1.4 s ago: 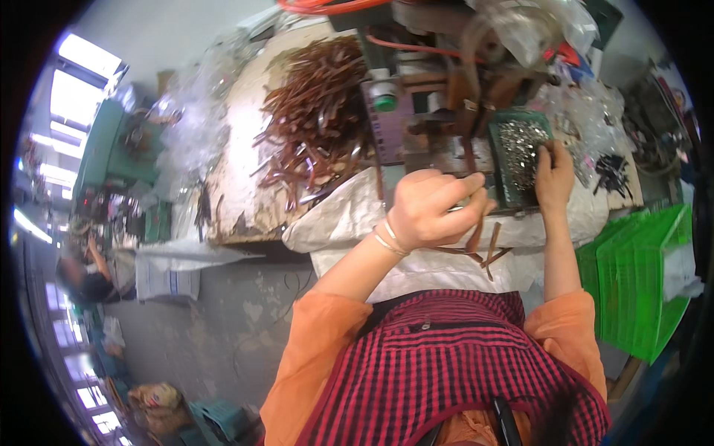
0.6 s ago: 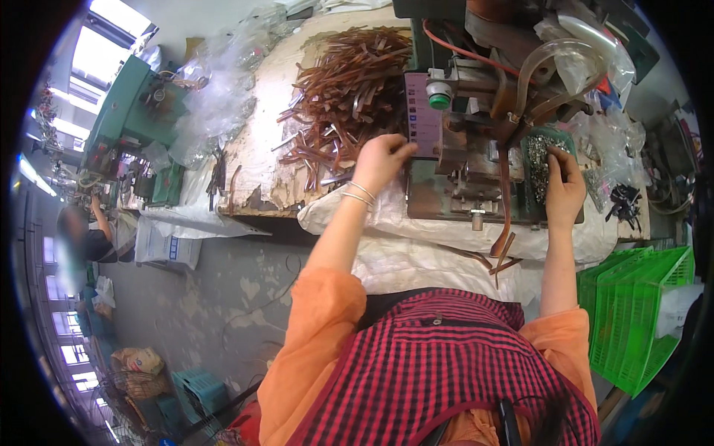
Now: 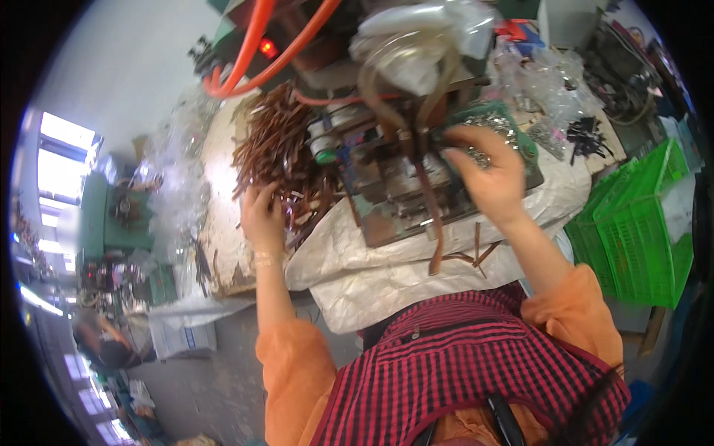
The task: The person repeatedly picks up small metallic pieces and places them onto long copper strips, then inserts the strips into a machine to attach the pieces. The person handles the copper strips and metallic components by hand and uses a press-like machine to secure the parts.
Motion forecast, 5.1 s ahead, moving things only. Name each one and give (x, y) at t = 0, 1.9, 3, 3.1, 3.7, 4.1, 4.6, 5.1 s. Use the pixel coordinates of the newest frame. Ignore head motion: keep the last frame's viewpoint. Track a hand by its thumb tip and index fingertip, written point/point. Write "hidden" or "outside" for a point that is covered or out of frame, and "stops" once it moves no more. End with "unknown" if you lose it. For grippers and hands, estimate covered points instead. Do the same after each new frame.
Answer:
long copper-brown strip: (433, 217) (433, 217) (455, 225) (458, 227) (490, 251) stops
long copper-brown strip: hidden hidden hidden hidden (429, 230) (433, 209) (434, 211) (442, 210)
small black tool: hidden hidden hidden hidden (432, 265) (428, 245) (429, 242) hidden
left hand: (277, 196)/(276, 185) (359, 151)/(310, 122) (264, 223)/(266, 208) (262, 224)/(265, 210) (420, 212)/(435, 218) (431, 190)/(447, 204) (428, 196)/(445, 213) (275, 225)/(266, 230)
right hand: (453, 152)/(453, 135) (632, 319)/(636, 326) (420, 151)/(424, 120) (422, 154)/(426, 121) (510, 170)/(517, 159) (505, 141)/(509, 137) (478, 154)/(468, 140) (492, 131)/(489, 124)

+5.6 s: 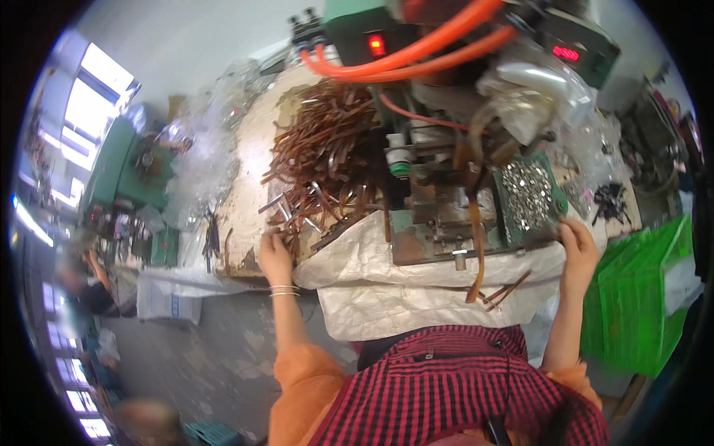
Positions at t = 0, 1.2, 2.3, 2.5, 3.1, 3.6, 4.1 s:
long copper-brown strip: hidden hidden hidden hidden (342, 205) (472, 235) (476, 244)
left hand: (277, 232)/(275, 226) (476, 248)/(482, 243) (303, 218)/(306, 206) (297, 228)/(295, 219) (345, 201)/(345, 199) (474, 244)/(476, 236) (475, 254)/(481, 245)
right hand: (562, 228)/(561, 218) (532, 199)/(537, 193) (533, 188)/(533, 179) (569, 224)/(569, 216) (478, 185)/(489, 160) (502, 197)/(506, 172) (519, 192)/(521, 185)

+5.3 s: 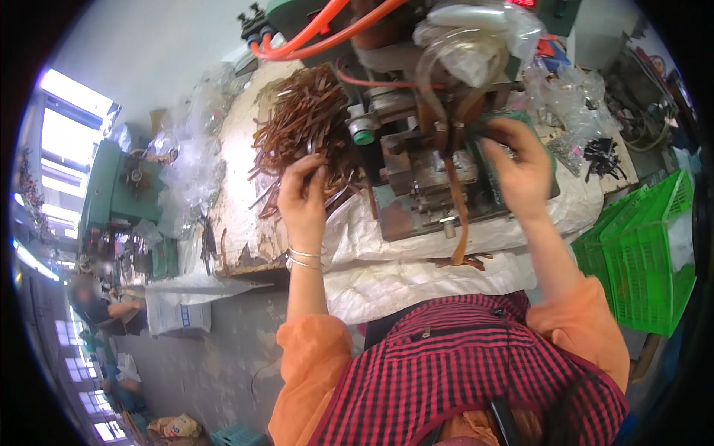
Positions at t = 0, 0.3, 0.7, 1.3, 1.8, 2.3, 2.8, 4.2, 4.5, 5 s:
long copper-brown strip: (316, 169) (311, 185) (422, 176) (459, 202) (462, 210) (462, 210) (462, 210) hidden hidden hidden
long copper-brown strip: hidden hidden hidden hidden hidden hidden (300, 184) (462, 210) stops
left hand: (320, 171)/(318, 161) (319, 184)/(318, 179) (424, 192)/(418, 184) (474, 210)/(472, 201) (261, 210)/(259, 200) (272, 216)/(271, 208) (307, 178)/(314, 188) (312, 208)/(310, 202) (300, 221)/(300, 218) (267, 226)/(271, 213)
right hand: (489, 147)/(493, 128) (459, 150)/(469, 124) (471, 174)/(476, 135) (523, 148)/(527, 143) (528, 150)/(528, 141) (556, 191)/(557, 183) (460, 148)/(461, 131) (546, 151)/(544, 143) (534, 144)/(533, 135) (535, 162)/(533, 152)

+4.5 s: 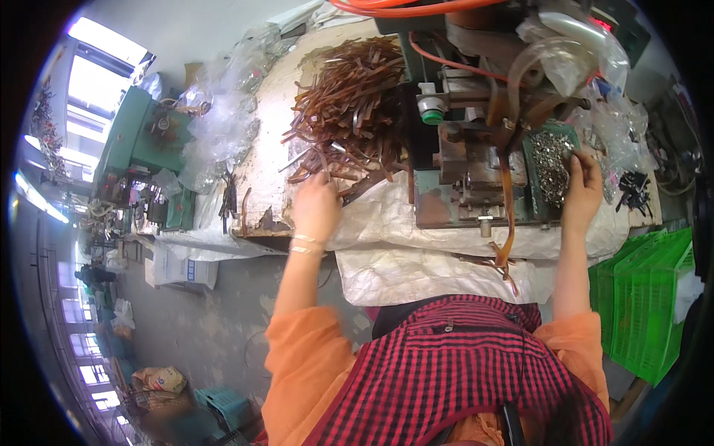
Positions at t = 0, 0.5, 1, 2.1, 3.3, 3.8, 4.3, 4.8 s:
long copper-brown strip: hidden hidden (340, 157) (521, 256) stops
long copper-brown strip: hidden hidden hidden hidden (358, 166) (448, 150) (505, 209) (509, 210)
left hand: (329, 194)/(329, 190) (293, 194)/(299, 181) (340, 167)/(338, 157) (388, 220)/(392, 214) (356, 160)/(362, 163) (447, 158)/(443, 149) (503, 214)/(513, 209) (298, 186)/(295, 180)
right hand: (576, 161)/(577, 152) (575, 179)/(575, 169) (510, 151)/(525, 129) (576, 166)/(575, 159) (514, 151)/(521, 130) (510, 169)/(522, 129) (562, 165)/(568, 165) (578, 176)/(579, 168)

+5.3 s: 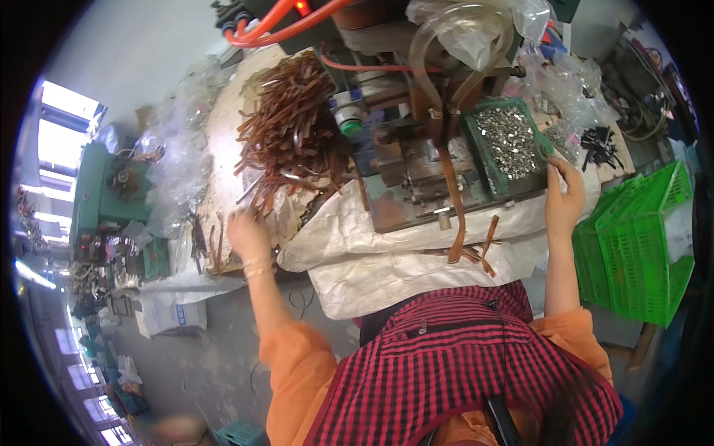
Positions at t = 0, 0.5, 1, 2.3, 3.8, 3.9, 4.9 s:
long copper-brown strip: hidden (305, 171) (392, 183) (473, 189) hidden hidden hidden
left hand: (259, 214)/(256, 212) (314, 181)/(311, 176) (416, 209)/(411, 196) (377, 141)/(341, 127) (460, 189)/(463, 184) (460, 190)/(462, 186) (388, 127)/(347, 120)
right hand: (553, 167)/(552, 160) (463, 134)/(469, 112) (447, 144)/(458, 109) (514, 134)/(511, 124) (513, 153)/(516, 138) (513, 149)/(516, 137) (540, 139)/(539, 130)

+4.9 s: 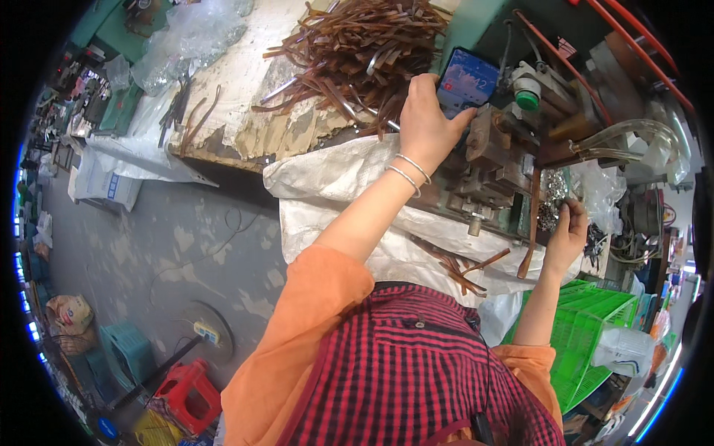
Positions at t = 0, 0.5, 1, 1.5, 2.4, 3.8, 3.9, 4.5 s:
long copper-brown strip: hidden hidden (386, 80) (538, 224) (559, 234) (568, 243) hidden hidden
long copper-brown strip: hidden hidden hidden hidden hidden (450, 164) (456, 207) (468, 205)
left hand: (467, 112)/(436, 79) (332, 116)/(342, 110) (379, 79)/(376, 63) (513, 218)/(528, 219) (458, 411)/(515, 412) (506, 205)/(524, 197) (509, 227)/(529, 222) (510, 220)/(526, 222)
right hand: (565, 209)/(567, 201) (560, 215)/(563, 207) (535, 162)/(545, 147) (545, 184)/(555, 153) (558, 185)/(561, 178) (543, 174)/(560, 149) (543, 193)/(561, 159) (527, 189)/(535, 179)

